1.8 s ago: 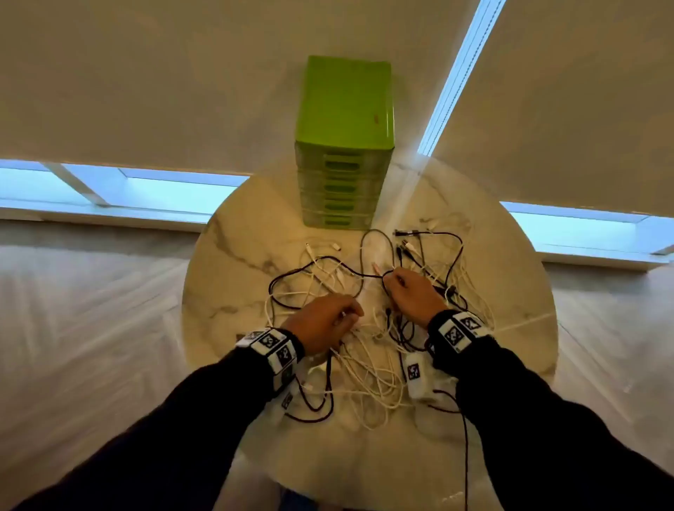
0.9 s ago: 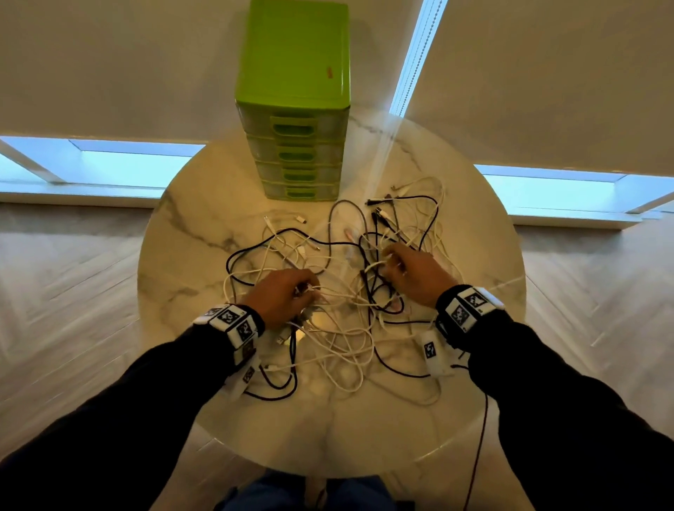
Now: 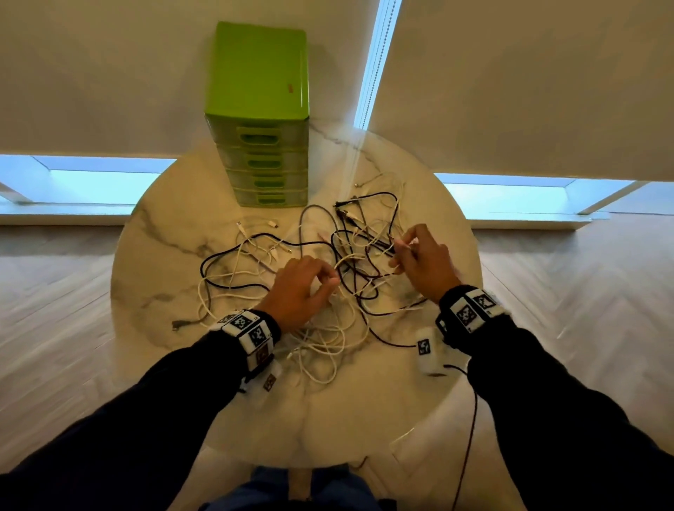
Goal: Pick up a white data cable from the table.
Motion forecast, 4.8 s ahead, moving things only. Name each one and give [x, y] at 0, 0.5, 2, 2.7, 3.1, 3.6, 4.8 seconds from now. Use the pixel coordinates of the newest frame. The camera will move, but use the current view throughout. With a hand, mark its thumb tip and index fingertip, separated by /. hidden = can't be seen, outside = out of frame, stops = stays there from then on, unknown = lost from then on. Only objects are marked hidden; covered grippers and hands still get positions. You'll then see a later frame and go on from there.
white cable with pink plugs: [363, 261] [335, 276] [319, 280] [328, 279] [314, 269] [336, 271] [328, 270]
left hand: [338, 281]/[335, 280] [329, 267]/[333, 272] [286, 226]/[289, 261] [306, 244]/[318, 264] [298, 220]/[316, 239] [347, 246]/[354, 232] [311, 281]/[311, 288]
right hand: [398, 243]/[401, 245] [331, 283]/[338, 277] [359, 285]/[366, 301] [339, 289]/[346, 306] [346, 291]/[347, 275] [344, 314]/[346, 314] [400, 273]/[407, 287]

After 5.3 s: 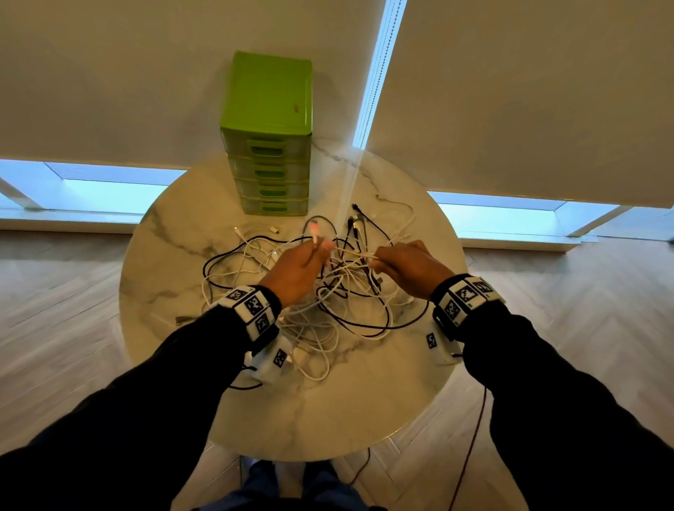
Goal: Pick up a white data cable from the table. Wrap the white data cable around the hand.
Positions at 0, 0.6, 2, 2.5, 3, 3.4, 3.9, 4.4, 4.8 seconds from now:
white cable with pink plugs: [342, 255] [318, 275] [262, 264] [299, 282] [308, 276] [292, 272] [279, 255] [311, 270] [354, 269]
left hand: [330, 242]/[329, 265] [309, 257]/[313, 262] [223, 197]/[240, 212] [305, 283]/[293, 288] [312, 276]/[304, 288] [286, 250]/[277, 268] [247, 210]/[267, 219] [313, 245]/[319, 266] [368, 245]/[362, 260]
right hand: [371, 262]/[377, 273] [347, 267]/[342, 272] [315, 281]/[320, 290] [318, 271]/[327, 286] [329, 263]/[330, 280] [311, 287]/[310, 281] [341, 275]/[350, 294] [318, 278]/[321, 294] [352, 288]/[351, 281]

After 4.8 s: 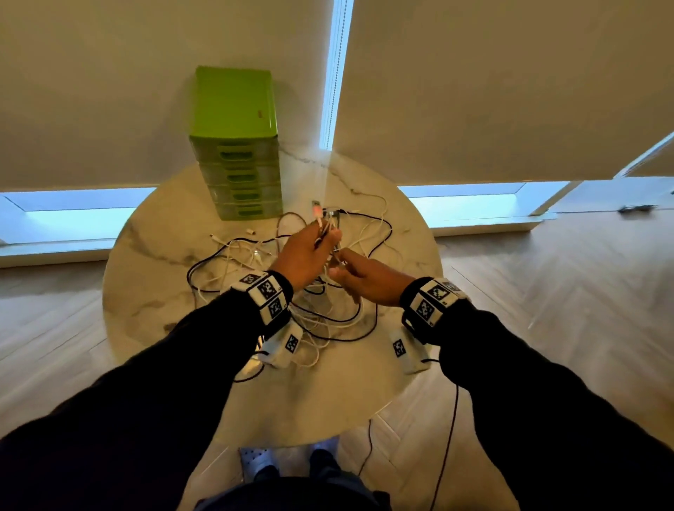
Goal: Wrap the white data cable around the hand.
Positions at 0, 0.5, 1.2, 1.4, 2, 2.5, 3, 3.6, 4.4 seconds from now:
white cable with pink plugs: [330, 253] [379, 300] [352, 288] [338, 293] [338, 283] [343, 315] [344, 319] [368, 287] [320, 272]
white USB cable: hidden [395, 267] [395, 267] [395, 267] [395, 267] [395, 267] [383, 289] [369, 226] [317, 247]
left hand: [339, 229]/[336, 243] [376, 256]/[376, 272] [346, 245]/[352, 262] [348, 245]/[353, 259] [341, 222]/[360, 238] [348, 245]/[347, 260] [347, 272]/[339, 265] [377, 249]/[367, 238] [295, 216]/[310, 231]
right hand: [329, 270]/[328, 265] [421, 338]/[420, 322] [372, 343]/[373, 319] [330, 317]/[343, 325] [340, 301]/[341, 309] [343, 328]/[350, 343] [388, 298]/[383, 285] [371, 226]/[373, 223] [325, 259]/[323, 267]

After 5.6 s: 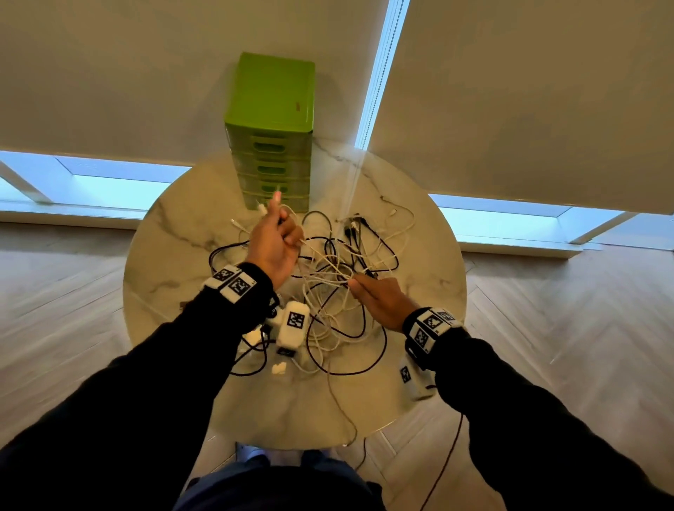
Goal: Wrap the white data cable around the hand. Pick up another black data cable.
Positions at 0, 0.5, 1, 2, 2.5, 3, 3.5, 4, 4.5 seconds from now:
white cable with pink plugs: [311, 269] [321, 271] [319, 263] [325, 267] [299, 235] [324, 269] [305, 242] [355, 267] [393, 316]
white USB cable: [321, 258] [321, 264] [314, 259] [320, 259] [306, 235] [322, 273] [307, 242] [347, 266] [418, 319]
left hand: [271, 202]/[288, 204] [330, 231]/[341, 253] [320, 223]/[330, 239] [330, 221]/[333, 251] [288, 181]/[299, 204] [329, 247]/[334, 253] [296, 214]/[307, 216] [364, 228]/[367, 239] [415, 281]/[408, 286]
right hand: [351, 282]/[355, 295] [336, 260]/[339, 270] [334, 261]/[339, 279] [336, 268]/[340, 280] [351, 267]/[356, 287] [335, 264]/[341, 280] [354, 291]/[366, 309] [354, 258]/[355, 260] [428, 348]/[421, 323]

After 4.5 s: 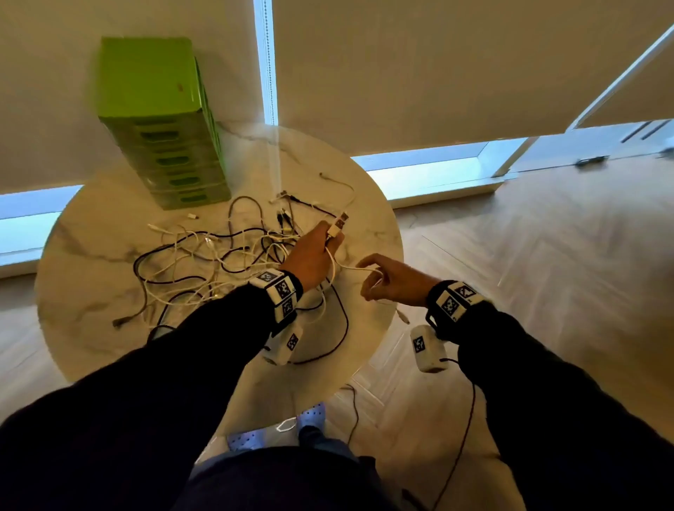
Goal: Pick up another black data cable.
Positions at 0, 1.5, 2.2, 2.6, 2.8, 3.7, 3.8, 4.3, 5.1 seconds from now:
white cable with pink plugs: [329, 272] [332, 282] [328, 268] [313, 262] [315, 271] [256, 264] [251, 260] [255, 228] [244, 231]
white USB cable: [348, 267] [327, 273] [319, 265] [306, 256] [310, 260] [251, 253] [245, 250] [247, 221] [232, 225]
dark grey data cable: [245, 198] [245, 198] [245, 198] [245, 198] [245, 198] [245, 198] [245, 198] [245, 198] [268, 213]
left hand: [340, 234]/[336, 241] [344, 223]/[336, 250] [323, 208]/[329, 245] [313, 200]/[302, 221] [330, 226]/[318, 233] [249, 206]/[247, 209] [243, 196]/[243, 208] [245, 185]/[252, 202] [225, 201]/[227, 207]
right hand: [368, 293]/[358, 273] [335, 324]/[335, 276] [320, 274]/[320, 280] [360, 321]/[367, 281] [306, 302]/[315, 283] [261, 314]/[280, 329] [262, 283]/[283, 311] [287, 218]/[298, 219] [276, 214]/[288, 223]

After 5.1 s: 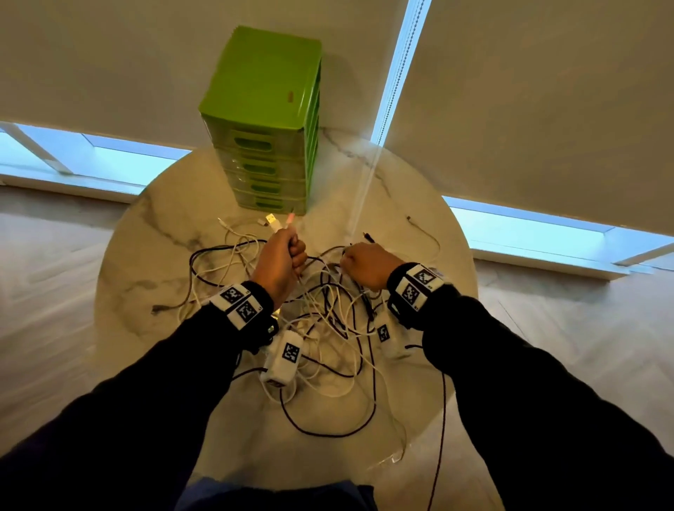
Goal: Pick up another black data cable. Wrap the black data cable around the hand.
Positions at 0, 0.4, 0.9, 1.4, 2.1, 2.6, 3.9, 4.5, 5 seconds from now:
white cable with pink plugs: [300, 272] [293, 283] [262, 263] [269, 283] [210, 248] [271, 272] [305, 269] [382, 331] [382, 355]
white USB cable: [290, 261] [285, 272] [249, 250] [261, 275] [198, 229] [264, 257] [296, 255] [377, 315] [381, 340]
dark grey data cable: [335, 251] [302, 239] [287, 266] [280, 260] [272, 259] [283, 258] [329, 265] [420, 363] [384, 388]
left hand: [292, 232]/[291, 242] [299, 235]/[295, 247] [231, 196]/[249, 187] [272, 241]/[290, 265] [201, 162]/[209, 201] [276, 221]/[287, 243] [322, 225]/[323, 202] [406, 284]/[409, 306] [421, 309]/[425, 326]
right hand: [342, 258]/[352, 271] [309, 250]/[307, 251] [308, 298]/[312, 318] [284, 266]/[286, 280] [328, 274]/[337, 293] [277, 272]/[281, 283] [333, 298]/[337, 304] [452, 405]/[447, 410] [380, 375]/[377, 374]

